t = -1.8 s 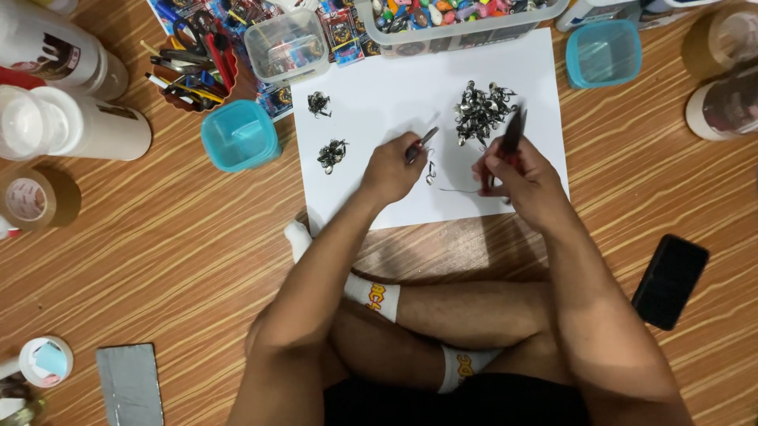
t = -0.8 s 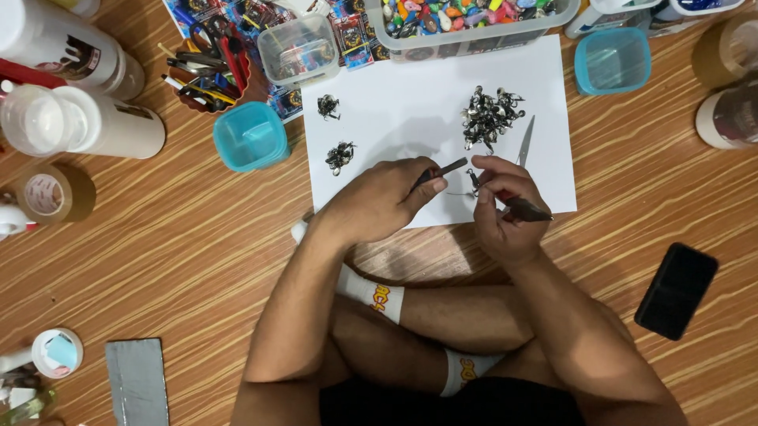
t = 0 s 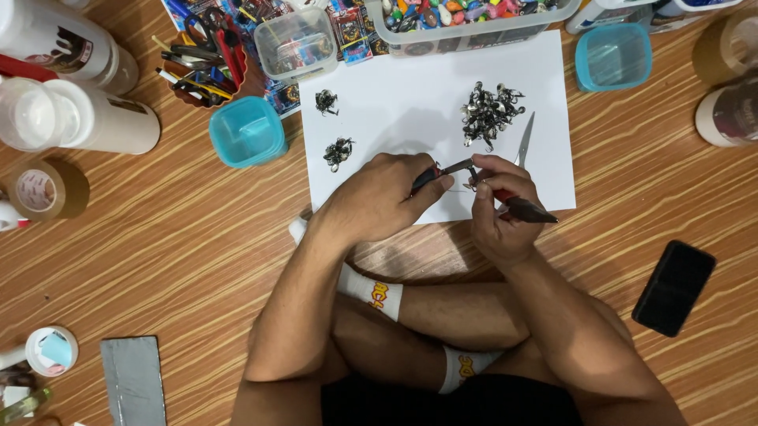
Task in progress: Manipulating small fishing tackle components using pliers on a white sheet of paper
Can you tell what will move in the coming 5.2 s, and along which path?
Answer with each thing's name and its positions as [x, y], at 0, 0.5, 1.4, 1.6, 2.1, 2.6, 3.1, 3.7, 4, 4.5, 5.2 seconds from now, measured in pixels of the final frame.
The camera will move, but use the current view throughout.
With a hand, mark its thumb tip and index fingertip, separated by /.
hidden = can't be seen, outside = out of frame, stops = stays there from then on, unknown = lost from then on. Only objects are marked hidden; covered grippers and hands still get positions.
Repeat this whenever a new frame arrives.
long-nose pliers with red handles: [516, 206] [501, 182] [443, 201] [443, 201] [448, 200] [445, 197] [449, 207] [452, 205] [453, 205] [489, 173] [496, 145]
flat-nose pliers with black and red grips: [431, 174] [418, 163] [399, 151] [396, 151] [396, 151] [396, 148] [392, 148] [393, 150] [396, 153] [395, 150] [411, 138]
small black fishing hook rig: [474, 176] [455, 166] [431, 149] [432, 149] [435, 147] [437, 144] [432, 150] [434, 150] [435, 150] [436, 150] [454, 154]
left hand: [441, 184]/[427, 196] [430, 172]/[408, 177] [409, 156]/[386, 164] [415, 149]/[386, 165] [423, 147]/[394, 155] [426, 149]/[398, 151] [421, 148]/[389, 154] [421, 148]/[388, 163] [423, 150]/[390, 169] [422, 144]/[391, 165] [430, 152]/[424, 145]
right hand: [485, 180]/[488, 184] [467, 182]/[473, 176] [442, 210]/[445, 157] [444, 210]/[443, 159] [454, 204]/[453, 156] [447, 204]/[451, 153] [452, 214]/[451, 161] [455, 209]/[450, 159] [442, 218]/[446, 153] [479, 189]/[464, 157] [478, 150]/[474, 155]

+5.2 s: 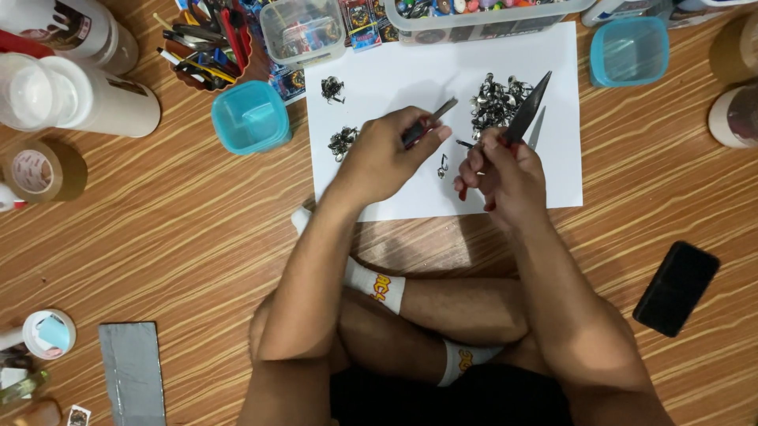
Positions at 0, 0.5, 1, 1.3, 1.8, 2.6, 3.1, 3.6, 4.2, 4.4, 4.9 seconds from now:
long-nose pliers with red handles: [510, 136] [513, 137] [515, 137] [534, 154] [535, 159] [527, 175] [523, 174] [507, 170] [516, 152] [525, 133] [453, 165]
flat-nose pliers with black and red grips: [424, 125] [441, 135] [445, 133] [449, 133] [466, 154] [458, 158] [458, 153] [447, 149] [464, 154] [442, 126] [437, 128]
small black fishing hook rig: [467, 144] [474, 149] [476, 151] [488, 147] [493, 148] [486, 153] [482, 150] [471, 148] [482, 163] [489, 144] hidden
left hand: [444, 141]/[437, 133] [465, 148]/[462, 151] [467, 160]/[466, 144] [479, 150]/[483, 129] [484, 162]/[498, 137] [473, 168]/[493, 141] [466, 162]/[490, 141] [450, 162]/[472, 135] [469, 171]/[465, 141] [453, 137]/[448, 131] [445, 140]/[446, 139]
right hand: [492, 140]/[486, 145] [495, 139]/[487, 146] [490, 151]/[491, 132] [510, 159]/[511, 142] [516, 166]/[513, 151] [521, 191]/[511, 177] [516, 182]/[509, 172] [503, 179]/[500, 166] [491, 170]/[492, 162] [507, 144]/[504, 133] [453, 172]/[460, 171]

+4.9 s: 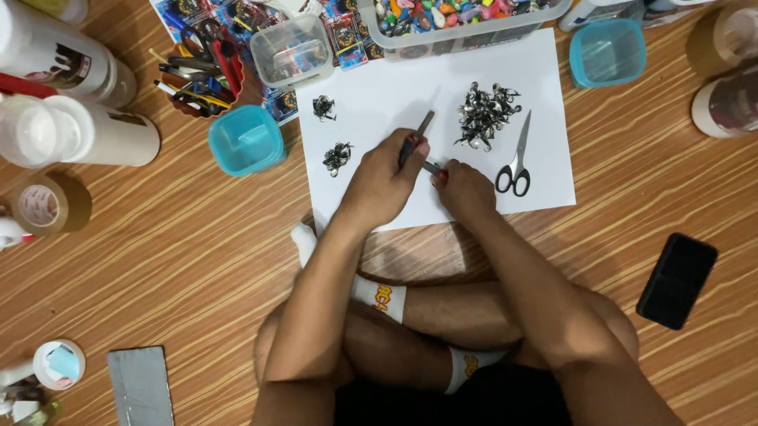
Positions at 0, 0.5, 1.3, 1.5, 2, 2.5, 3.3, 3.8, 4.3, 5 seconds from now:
long-nose pliers with red handles: [439, 173] [475, 168] [463, 181] [491, 173] [501, 185] [497, 187] [498, 181] [479, 176] [448, 200] [451, 194]
flat-nose pliers with black and red grips: [415, 140] [413, 148] [423, 138] [425, 136] [419, 152] [417, 165] [420, 162] [403, 149] stops
small black fishing hook rig: hidden hidden [446, 159] [452, 163] [465, 158] [460, 164] [459, 161] [437, 149] [433, 146] [439, 141]
left hand: [423, 150]/[425, 149] [417, 159]/[419, 161] [439, 149]/[439, 147] [442, 149]/[442, 148] [430, 161]/[430, 161] [425, 171]/[423, 171] [436, 166]/[417, 174] [417, 155]/[394, 160] [412, 152]/[393, 158] [426, 142]/[402, 152]
right hand: [440, 179]/[448, 178] [476, 183]/[485, 187] [452, 165]/[450, 161] [455, 164]/[463, 158] [476, 164]/[480, 169] [469, 170]/[475, 174] [469, 167]/[471, 171] [465, 185]/[465, 146] [446, 210]/[446, 151] [450, 197]/[451, 149]

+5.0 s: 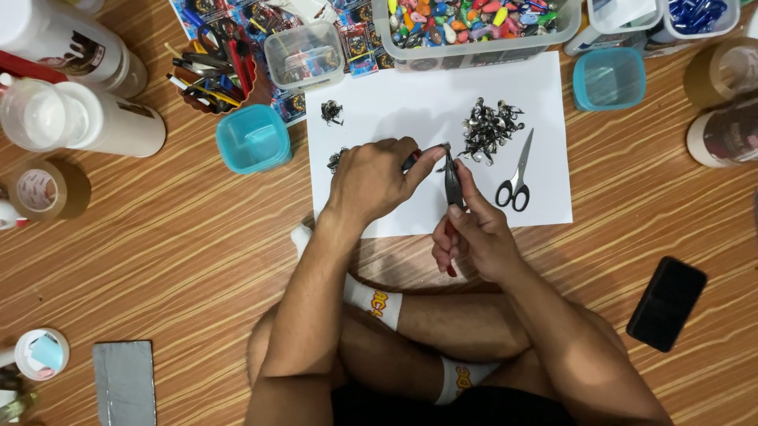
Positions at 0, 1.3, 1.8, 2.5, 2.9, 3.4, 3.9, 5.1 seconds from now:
long-nose pliers with red handles: [456, 207] [491, 196] [489, 197] [492, 193] [493, 183] [518, 162] [509, 164] [514, 194]
flat-nose pliers with black and red grips: [413, 159] [413, 169] [414, 170] [411, 165] [419, 166] [433, 152] [446, 173] [444, 178]
small black fishing hook rig: [448, 155] [447, 178] [445, 179] [444, 173] [456, 170] [471, 168] [475, 189] [471, 173]
left hand: [437, 155]/[411, 163] [435, 173]/[407, 181] [437, 174]/[407, 181] [434, 168]/[401, 181] [442, 166]/[411, 181] [453, 158]/[443, 162] [473, 195]/[470, 184] [463, 186]/[474, 162]
right hand: [456, 210]/[458, 163] [489, 207]/[470, 182] [488, 207]/[468, 183] [487, 209]/[475, 179] [461, 185]/[468, 174] [495, 164]/[491, 171] [492, 168]/[482, 174] [512, 210]/[500, 186]

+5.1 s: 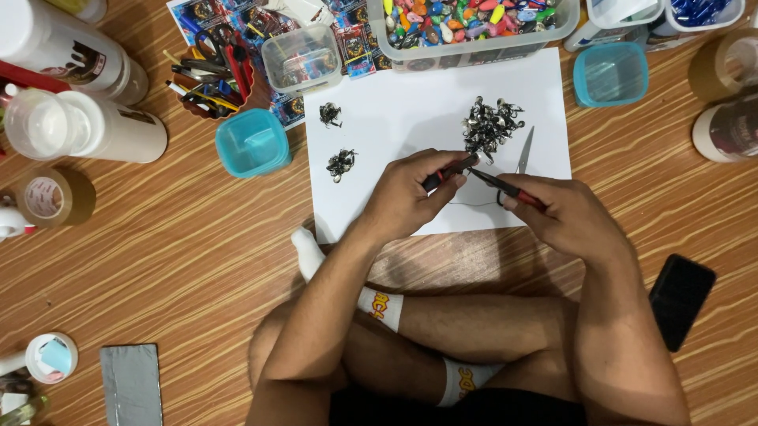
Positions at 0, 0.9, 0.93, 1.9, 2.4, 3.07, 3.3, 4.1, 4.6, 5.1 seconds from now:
long-nose pliers with red handles: [513, 191] [490, 191] [491, 191] [510, 146] [493, 182] [462, 174] [446, 168] [444, 173] [442, 175] [472, 161]
flat-nose pliers with black and red grips: [441, 176] [424, 176] [423, 176] [454, 210] [344, 157] [377, 159] [379, 151] [388, 166] [406, 167] [429, 179]
small black fishing hook rig: [468, 170] [445, 173] [444, 172] hidden hidden hidden hidden hidden hidden hidden
small bunch of black fishing hook rigs: [341, 163] [341, 163] [341, 163] [341, 163] [346, 161] [369, 172] [374, 170] [394, 189] [387, 201] [387, 201]
left hand: [460, 183]/[470, 160] [437, 184]/[447, 167] [434, 182]/[443, 165] [455, 223]/[453, 213] [350, 173]/[335, 164] [374, 180]/[372, 162] [388, 175]/[383, 159] [391, 182]/[384, 170] [409, 182]/[407, 175] [426, 192]/[424, 179]
right hand: [510, 207]/[499, 183] [493, 208]/[483, 189] [495, 208]/[485, 190] [505, 144]/[499, 139] [496, 199]/[494, 188] [456, 190]/[456, 176] [434, 184]/[437, 172] [434, 188]/[437, 176] [428, 193]/[437, 180] [448, 181]/[463, 167]

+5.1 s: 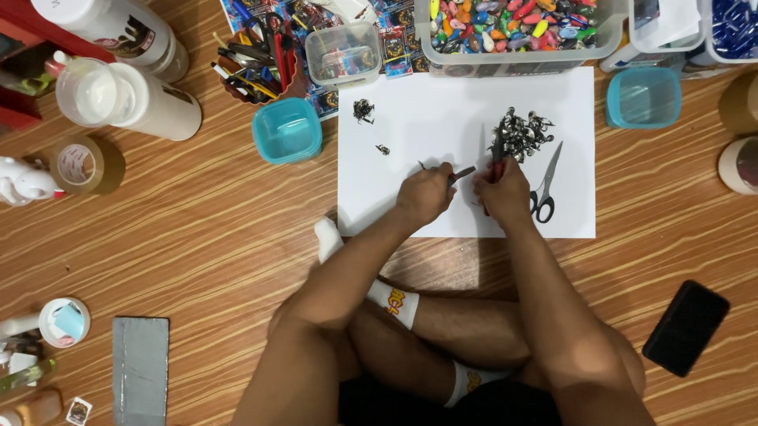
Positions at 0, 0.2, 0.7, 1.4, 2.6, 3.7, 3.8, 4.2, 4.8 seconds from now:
long-nose pliers with red handles: [496, 166] [490, 165] [507, 154] [522, 183] [509, 183] [470, 209] [470, 209] [475, 207] [479, 206]
flat-nose pliers with black and red grips: [452, 179] [451, 176] [463, 158] [448, 160] [441, 162] [431, 152] stops
small black fishing hook rig: hidden hidden [481, 154] [491, 167] [475, 168] [465, 157] [466, 158] [471, 154] [471, 154]
left hand: [448, 192]/[447, 179] [444, 188]/[444, 179] [468, 164]/[466, 157] [451, 163]/[452, 166] [447, 167]/[430, 173] [446, 155]/[416, 165] [449, 156]/[419, 166] [458, 151]/[424, 170] [461, 153]/[430, 163]
right hand: [470, 183]/[486, 171] [468, 182]/[481, 169] [481, 161]/[488, 155] [498, 172]/[501, 165] [486, 174]/[490, 179] [466, 221]/[476, 168] [466, 218]/[477, 165] [475, 213]/[481, 165] [481, 207]/[483, 162]

